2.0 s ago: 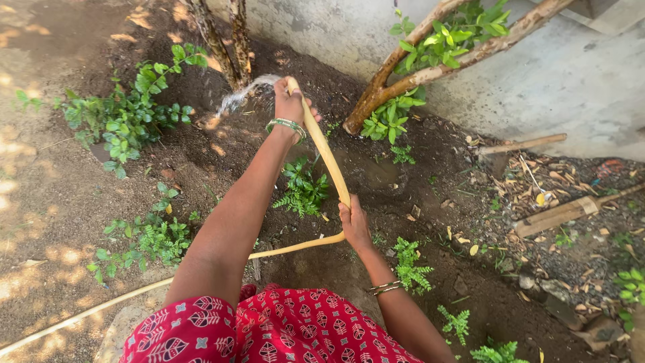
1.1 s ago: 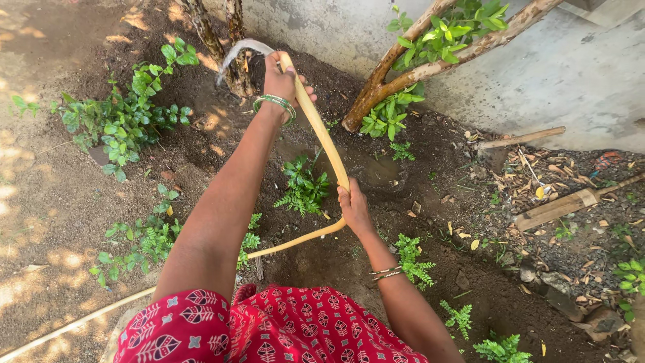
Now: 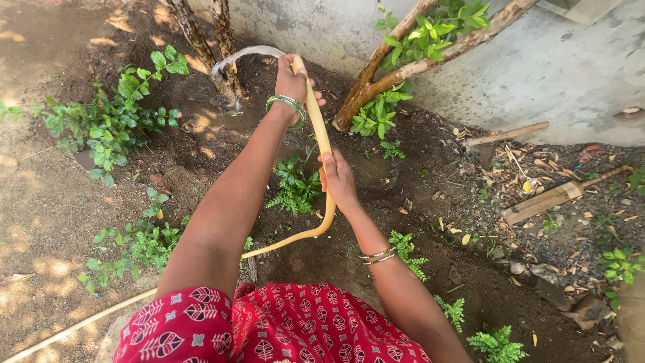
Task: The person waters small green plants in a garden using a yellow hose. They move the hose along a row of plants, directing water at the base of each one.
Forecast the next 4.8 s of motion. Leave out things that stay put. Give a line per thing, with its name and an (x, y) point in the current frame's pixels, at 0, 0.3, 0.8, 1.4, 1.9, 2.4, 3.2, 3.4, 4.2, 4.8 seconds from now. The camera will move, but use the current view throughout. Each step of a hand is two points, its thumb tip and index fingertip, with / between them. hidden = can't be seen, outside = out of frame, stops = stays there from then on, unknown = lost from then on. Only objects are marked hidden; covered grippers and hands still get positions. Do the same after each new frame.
yellow garden hose: (322, 139) (327, 144) (329, 151) (332, 159) (331, 163) (325, 166) (318, 174) (315, 175) (297, 178) (297, 181)
left hand: (302, 69)/(298, 59) (317, 70)/(315, 58) (325, 81)/(323, 69) (334, 92)/(334, 79) (341, 99)/(343, 86) (345, 108)/(348, 92) (339, 124)/(347, 107) (336, 131)/(347, 112) (325, 132)/(337, 115) (326, 135)/(338, 120)
right hand: (326, 153)/(319, 162) (329, 158)/(323, 165) (328, 165)/(324, 173) (330, 173)/(326, 180) (328, 177)/(324, 185) (321, 181)/(318, 187) (314, 184)/(311, 192) (309, 186)/(308, 193) (291, 186)/(290, 193) (291, 186)/(290, 193)

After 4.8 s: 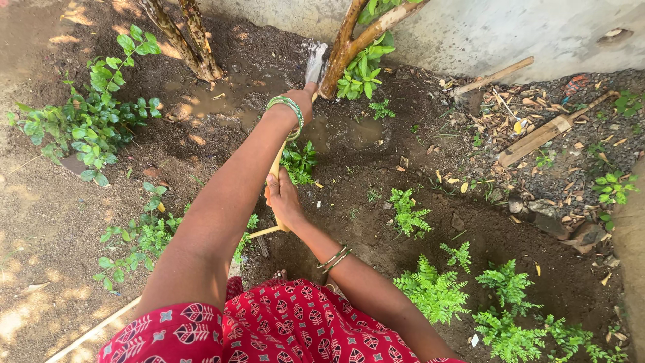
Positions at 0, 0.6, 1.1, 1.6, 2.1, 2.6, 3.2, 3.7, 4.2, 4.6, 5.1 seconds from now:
yellow garden hose: (275, 166) (275, 178) (275, 179) (276, 176) (280, 169) (298, 160) (303, 155) (312, 174) (317, 149) (329, 155) (351, 202)
left hand: (299, 110)/(311, 90) (307, 115)/(312, 99) (305, 117)/(312, 104) (306, 117)/(310, 103) (307, 115)/(314, 98) (326, 106)/(328, 91) (314, 108)/(319, 104) (302, 175)/(316, 166) (300, 186)/(302, 181) (299, 191)/(303, 183) (299, 226)/(306, 220)
right hand: (269, 174)/(269, 180) (270, 179)/(264, 174) (270, 180)/(263, 178) (270, 178)/(264, 176) (274, 177)/(268, 181) (296, 168)/(286, 176) (300, 165)/(291, 175) (327, 134)/(312, 147) (360, 69)/(362, 56) (374, 67)/(368, 62) (395, 146)/(393, 145)

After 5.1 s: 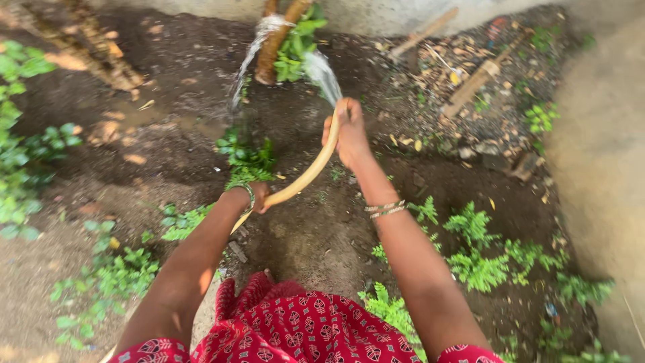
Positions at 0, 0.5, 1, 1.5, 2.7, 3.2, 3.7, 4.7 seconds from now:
yellow garden hose: (310, 173) (336, 235) (353, 247) (341, 256) (311, 263) (312, 260) (304, 256) (299, 247)
left hand: (264, 210)/(270, 202) (285, 232)/(291, 225) (307, 235)/(315, 232) (293, 233)/(299, 237) (280, 233)/(280, 237) (283, 234)/(288, 234) (269, 226)/(275, 230) (264, 218)/(269, 223)
right hand: (342, 107)/(339, 106) (398, 211)/(395, 209) (410, 244)/(406, 241) (394, 258)/(390, 255) (368, 267)/(365, 261) (366, 262)/(362, 257) (359, 255)/(355, 252) (354, 246)/(349, 244)

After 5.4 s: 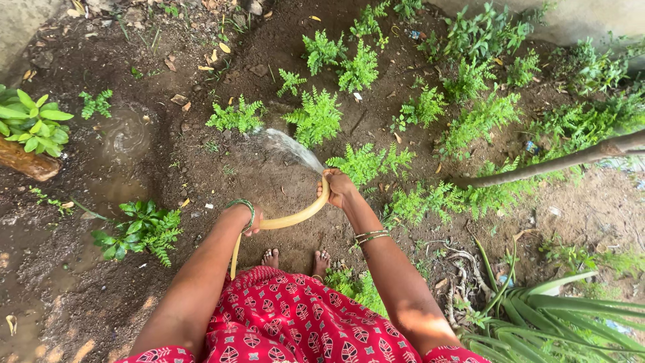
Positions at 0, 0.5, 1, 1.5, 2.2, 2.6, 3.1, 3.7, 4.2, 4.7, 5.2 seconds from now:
yellow garden hose: (296, 219) (301, 210) (309, 203) (317, 195) (319, 195) (321, 196) (326, 199) (349, 201) (358, 198) (363, 194) (369, 187)
left hand: (249, 233)/(254, 234) (259, 225)/(260, 223) (270, 214)/(273, 211) (279, 206)/(281, 202) (279, 205)/(283, 202) (281, 207)/(285, 204) (285, 208)/(288, 205) (306, 210)/(309, 206) (313, 208)/(316, 205) (319, 207)/(321, 203) (324, 202)/(324, 198)
right hand: (328, 171)/(323, 173) (335, 164)/(329, 165) (343, 153)/(339, 153) (348, 146)/(345, 146) (352, 148)/(348, 147) (354, 149)/(351, 149) (364, 155)/(360, 154) (395, 160)/(392, 158) (406, 155)/(402, 155) (412, 151)/(408, 149) (416, 141)/(412, 141)

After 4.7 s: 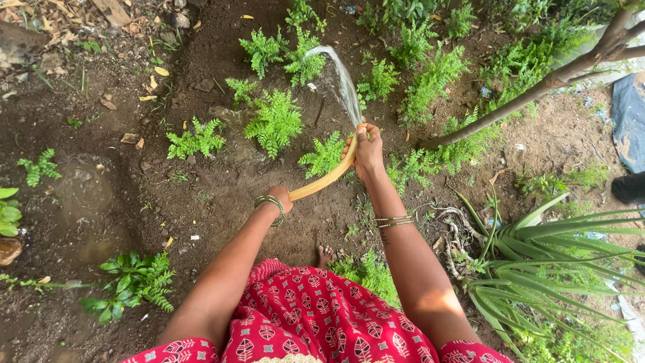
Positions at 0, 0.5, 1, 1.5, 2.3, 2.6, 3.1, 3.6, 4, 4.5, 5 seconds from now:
yellow garden hose: (326, 179) (330, 171) (337, 176) (338, 180) (320, 162) (321, 162) (323, 159) (325, 154) stops
left hand: (286, 203)/(287, 199) (290, 197)/(289, 193) (297, 199)/(295, 194) (296, 206)/(295, 201) (280, 194)/(279, 192) (280, 194)/(280, 191) (283, 193)/(283, 190) stops
right hand: (362, 127)/(358, 127) (364, 117)/(360, 118) (372, 124)/(370, 123) (371, 132)/(368, 132) (342, 107)/(339, 107) (343, 105)/(340, 107) (349, 103)/(345, 104) (349, 98)/(347, 96) stops

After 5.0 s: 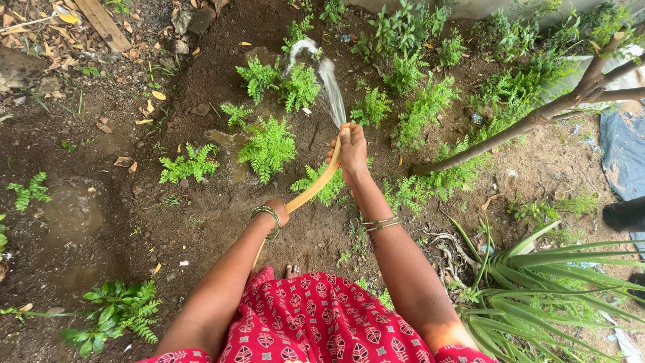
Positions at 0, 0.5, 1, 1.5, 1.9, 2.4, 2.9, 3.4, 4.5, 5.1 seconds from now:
left hand: (282, 217)/(281, 215) (282, 218)/(282, 215) (283, 217)/(284, 214) (283, 216)/(283, 214) (284, 217)/(284, 215) (284, 218)/(284, 216) (285, 219)/(284, 216) (282, 217)/(284, 215) (284, 224)/(279, 218) (298, 206)/(294, 204)
right hand: (344, 129)/(341, 128) (344, 130)/(342, 130) (344, 132)/(342, 131) (344, 131)/(342, 129) (343, 132)/(341, 131) (343, 132)/(341, 131) (344, 130)/(341, 129) (343, 131)/(341, 129) (328, 127)/(325, 126) (351, 112)/(345, 110)

